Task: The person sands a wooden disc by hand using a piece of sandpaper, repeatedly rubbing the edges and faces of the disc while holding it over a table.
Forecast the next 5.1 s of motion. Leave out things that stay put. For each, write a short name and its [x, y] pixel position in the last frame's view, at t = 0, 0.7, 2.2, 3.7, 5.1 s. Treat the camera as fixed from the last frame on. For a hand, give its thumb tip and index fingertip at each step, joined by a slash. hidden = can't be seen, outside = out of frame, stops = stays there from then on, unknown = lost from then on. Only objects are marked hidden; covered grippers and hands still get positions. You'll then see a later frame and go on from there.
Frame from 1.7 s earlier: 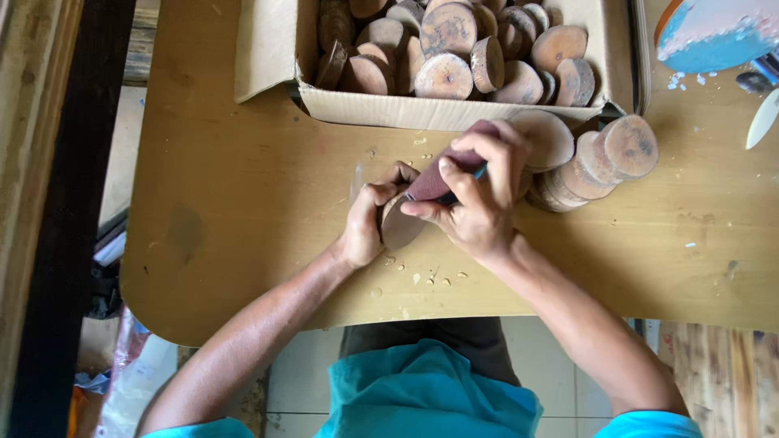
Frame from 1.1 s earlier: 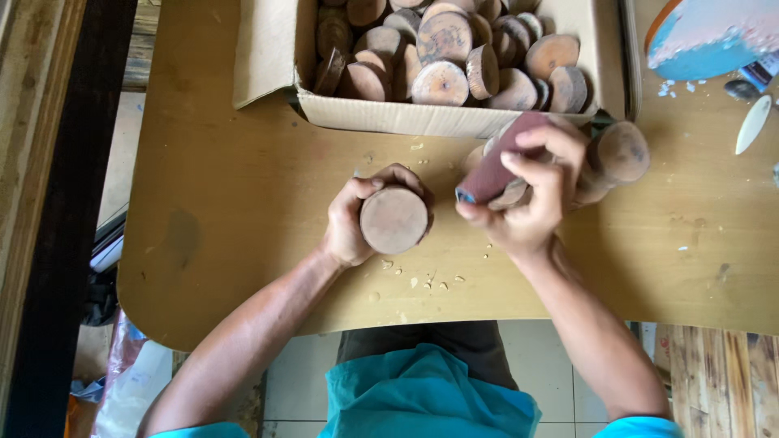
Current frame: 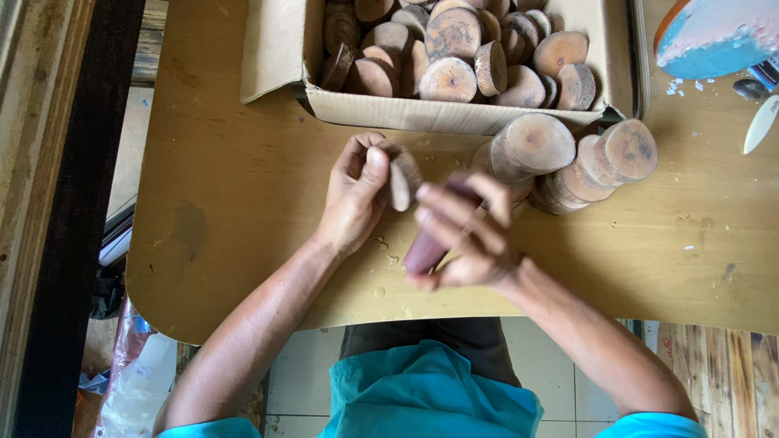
round wooden disc: [402, 176] [419, 178] [415, 226] [413, 215] [417, 226]
maroon sandpaper roll: [438, 229] [481, 187] [421, 248] [407, 261] [453, 193]
left hand: [377, 153]/[390, 145] [439, 224]/[403, 136] [423, 191]/[450, 190] [402, 171]/[430, 173] [421, 188]/[447, 188]
right hand: [409, 283]/[417, 218] [442, 220]/[482, 158] [397, 303]/[417, 249] [385, 318]/[399, 266] [411, 231]/[453, 181]

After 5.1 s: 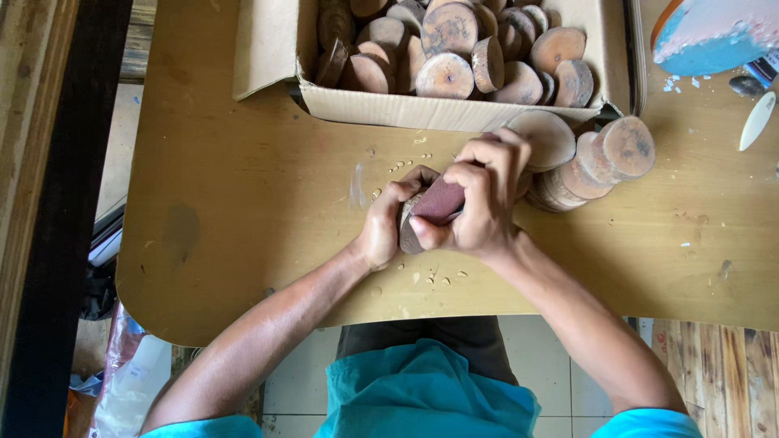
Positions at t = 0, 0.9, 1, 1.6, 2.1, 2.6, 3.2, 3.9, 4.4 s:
round wooden disc: [414, 224] [418, 220] [415, 218] [414, 216] [410, 214] [406, 216] [410, 221] [407, 210] [392, 200]
maroon sandpaper roll: [450, 191] [458, 178] [454, 193] [430, 219] [419, 231] [422, 235] [450, 185] [412, 226] [534, 151]
left hand: [417, 186]/[444, 185] [415, 186]/[442, 185] [410, 186]/[439, 183] [415, 189]/[440, 191] [406, 180]/[436, 184] [403, 181]/[434, 187] [405, 186]/[433, 188] [400, 183]/[431, 182] [373, 158]/[419, 160]
right hand: [408, 230]/[451, 179] [422, 204]/[468, 162] [411, 229]/[456, 186] [401, 272]/[424, 231] [386, 282]/[411, 242] [393, 282]/[416, 247] [413, 227]/[452, 188] [384, 271]/[404, 236] [538, 213]/[565, 133]

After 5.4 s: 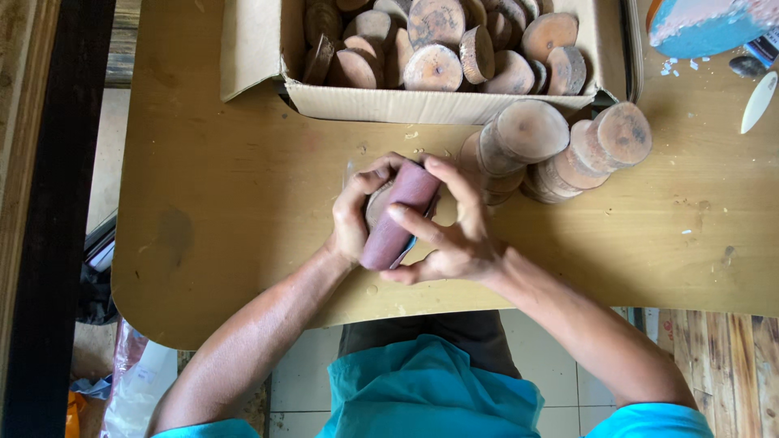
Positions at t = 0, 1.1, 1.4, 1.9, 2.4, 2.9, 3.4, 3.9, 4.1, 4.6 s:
round wooden disc: [386, 207] [392, 189] [395, 204] [393, 207] [393, 201] [390, 199] [380, 196] [386, 199] [375, 189] [375, 195]
maroon sandpaper roll: [399, 215] [426, 194] [407, 228] [404, 232] [393, 240] [397, 221] [437, 150] [436, 141] [386, 210] [390, 220]
left hand: [397, 185]/[434, 186] [365, 163]/[399, 140] [371, 179]/[402, 167] [373, 180]/[403, 169] [375, 179]/[402, 167] [370, 181]/[398, 167] [352, 168]/[385, 152] [361, 170]/[392, 158] [359, 170]/[387, 157] [352, 169]/[383, 159]
right hand: [384, 271]/[395, 213] [386, 251]/[425, 177] [370, 279]/[403, 208] [369, 294]/[394, 247] [364, 293]/[374, 246] [365, 281]/[385, 219] [408, 205]/[428, 144] [406, 192]/[448, 148] [370, 262]/[388, 219] [378, 269]/[391, 234]

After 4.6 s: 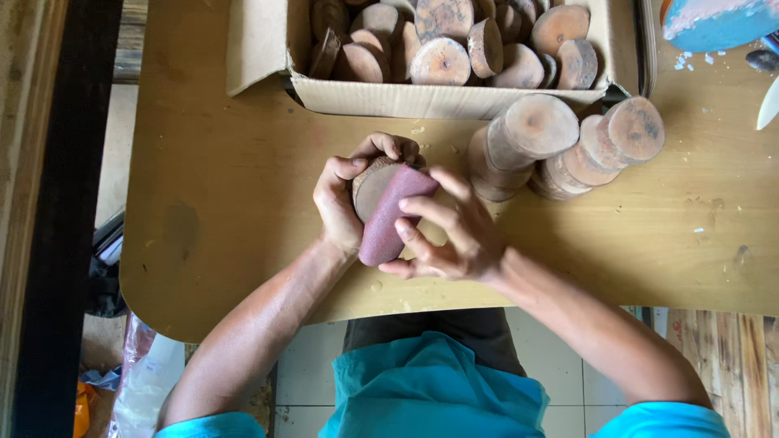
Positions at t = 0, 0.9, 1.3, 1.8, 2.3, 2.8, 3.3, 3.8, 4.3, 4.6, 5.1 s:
maroon sandpaper roll: [396, 217] [409, 203] [444, 153] [437, 145] [397, 204] [409, 198] [408, 201] [406, 199] [436, 156] [401, 199] [447, 147]
left hand: [358, 165]/[389, 155] [353, 162]/[383, 149] [366, 165]/[395, 153] [364, 161]/[395, 149] [359, 161]/[387, 149] [353, 154]/[383, 139] [369, 163]/[395, 149] [360, 162]/[391, 146] [365, 170]/[393, 156] [358, 163]/[388, 146] [369, 165]/[397, 153]
right hand: [384, 266]/[397, 230] [397, 247]/[415, 222] [416, 203]/[452, 159] [416, 199]/[446, 144] [383, 258]/[400, 195] [394, 244]/[427, 191] [394, 250]/[437, 191] [389, 248]/[418, 202] [407, 207]/[432, 161] [392, 247]/[398, 215] [414, 199]/[443, 150]

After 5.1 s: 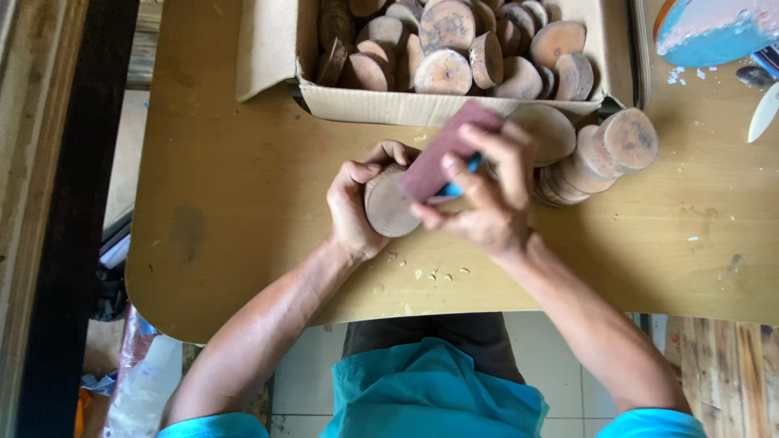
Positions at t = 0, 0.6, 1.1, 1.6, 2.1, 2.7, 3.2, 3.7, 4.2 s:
round wooden disc: [393, 202] [382, 194] [377, 191] [384, 194] [389, 200] [406, 173] [419, 171] [408, 200] [408, 210]
maroon sandpaper roll: [450, 153] [406, 215] [405, 216] [414, 189] [442, 160] [461, 144] [478, 139] [446, 166] [450, 153]
left hand: [374, 170]/[401, 159] [357, 167]/[384, 151] [353, 166]/[378, 151] [368, 168]/[395, 154] [370, 171]/[396, 159] [373, 138]/[412, 130] [431, 208]/[406, 122] [379, 176]/[445, 164] [386, 166]/[429, 205]
right hand: [417, 203]/[446, 157] [396, 263]/[402, 234] [397, 260]/[401, 231] [398, 236]/[410, 203] [415, 213]/[434, 164] [426, 192]/[461, 146] [444, 191]/[482, 136] [419, 227]/[449, 161] [420, 201]/[448, 154]

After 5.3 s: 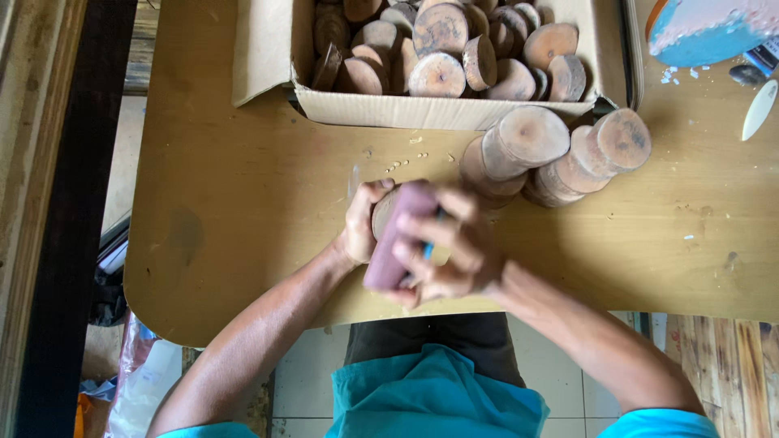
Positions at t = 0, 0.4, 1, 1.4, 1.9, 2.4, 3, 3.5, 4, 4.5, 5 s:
round wooden disc: [392, 217] [393, 216] [394, 209] [393, 216] [393, 209] [393, 209] [407, 218] [410, 218] [409, 220] [404, 216] [399, 212]
maroon sandpaper roll: [400, 236] [427, 211] [415, 233] [402, 245] [401, 234] [408, 208] [440, 167] [439, 166] [450, 156] [446, 166] [443, 165]
left hand: [389, 188]/[403, 207] [386, 182]/[404, 209] [371, 180]/[413, 188] [387, 179]/[424, 193] [395, 185]/[414, 203] [402, 181]/[427, 196] [395, 174]/[425, 203] [395, 176]/[421, 211] [393, 185]/[419, 206] [387, 183]/[418, 194] [384, 180]/[418, 189]
right hand: [393, 290]/[402, 251] [413, 264]/[425, 226] [410, 287]/[411, 246] [397, 297]/[399, 260] [398, 288]/[397, 250] [401, 264]/[409, 219] [413, 225]/[436, 170] [411, 219]/[439, 171] [422, 206]/[453, 158] [420, 213]/[448, 170] [417, 219]/[447, 168]

